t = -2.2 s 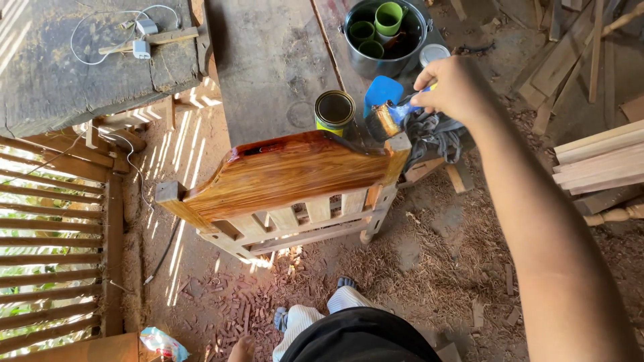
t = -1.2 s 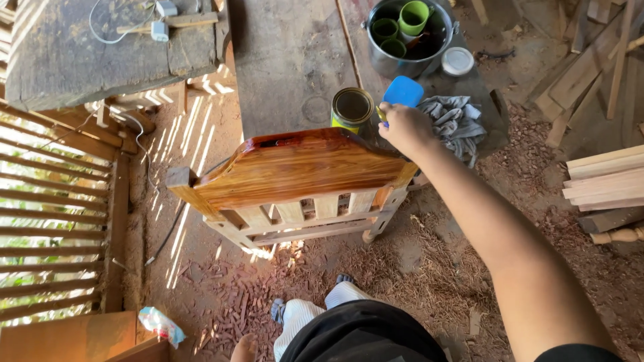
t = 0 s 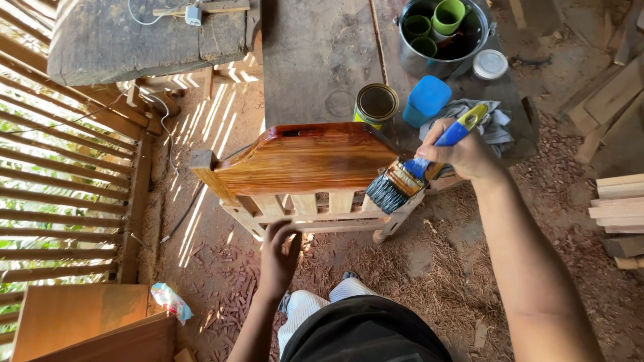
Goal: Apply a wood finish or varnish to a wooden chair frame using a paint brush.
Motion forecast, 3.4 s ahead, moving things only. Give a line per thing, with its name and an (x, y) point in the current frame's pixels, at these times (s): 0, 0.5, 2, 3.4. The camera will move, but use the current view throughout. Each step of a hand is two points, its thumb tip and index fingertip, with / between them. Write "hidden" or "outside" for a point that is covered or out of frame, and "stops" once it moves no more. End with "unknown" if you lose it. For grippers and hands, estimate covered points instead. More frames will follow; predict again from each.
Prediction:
paint brush with blue and yellow handle: (419, 164) (406, 193) (392, 201) (370, 108)
left hand: (301, 238)/(298, 232) (358, 214)/(352, 200) (331, 215)/(326, 208) (192, 270)/(197, 266)
right hand: (424, 152)/(432, 149) (407, 190)/(412, 185) (395, 197)/(399, 191) (358, 103)/(365, 106)

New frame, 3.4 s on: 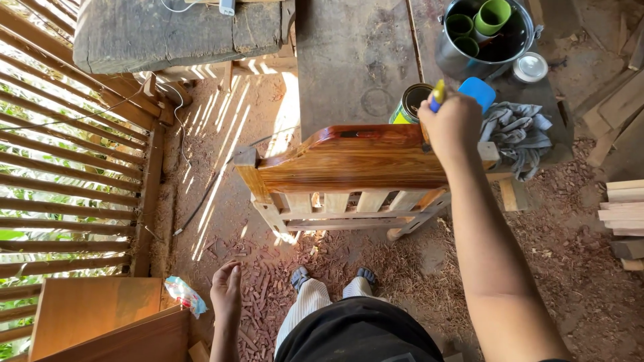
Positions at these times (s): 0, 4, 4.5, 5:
paint brush with blue and yellow handle: (434, 107) (277, 127) (250, 138) (255, 140)
right hand: (422, 102)/(429, 105) (274, 113)/(281, 119) (249, 123)/(256, 134) (244, 124)/(241, 119)

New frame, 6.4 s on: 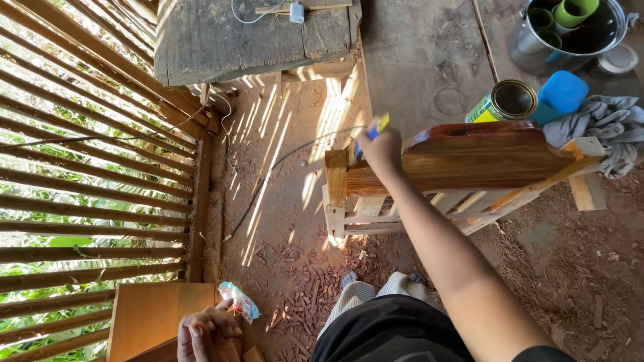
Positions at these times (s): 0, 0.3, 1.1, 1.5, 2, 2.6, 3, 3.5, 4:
paint brush with blue and yellow handle: (366, 138) (379, 138) (363, 148) (364, 148) (382, 97) (533, 120) (434, 145) (489, 190) (394, 203)
left hand: (192, 323)/(209, 323) (195, 315)/(211, 317) (211, 305)/(222, 311) (203, 310)/(215, 311) (219, 289)/(224, 293) (212, 278)/(210, 287) (263, 265)/(261, 264) (241, 258)/(243, 255) (235, 279)/(229, 267)
right hand: (364, 128)/(366, 136) (382, 129)/(384, 136) (361, 136)/(365, 143) (357, 142)/(361, 147) (386, 107)/(388, 113) (540, 106)/(547, 109) (427, 152)/(419, 156) (485, 194)/(492, 189) (386, 202)/(378, 209)

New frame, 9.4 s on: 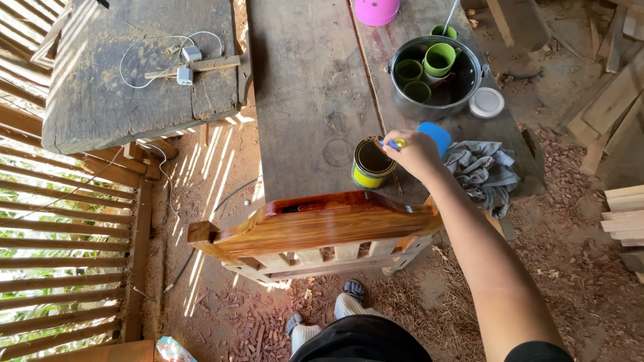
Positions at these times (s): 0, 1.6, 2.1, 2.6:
paint brush with blue and yellow handle: (389, 145) (418, 154) (456, 190) (405, 328)
right hand: (385, 148)/(385, 144) (424, 152)/(426, 150) (471, 208)/(460, 202) (416, 336)/(411, 334)

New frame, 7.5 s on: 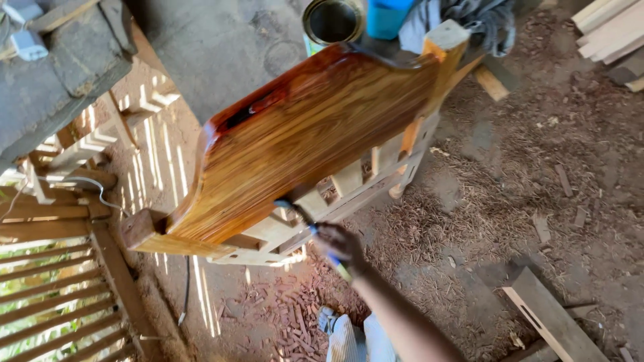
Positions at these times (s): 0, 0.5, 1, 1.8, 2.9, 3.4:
paint brush with blue and yellow handle: (312, 228) (436, 140) (425, 146) (431, 150) (462, 126) (607, 173)
green and yellow varnish can: (333, 26) (333, 26) (333, 26) (321, 44) hidden hidden
right hand: (317, 238)/(317, 231) (431, 158)/(437, 150) (417, 161)/(423, 155) (426, 167)/(430, 162) (466, 137)/(466, 131) (620, 187)/(627, 182)

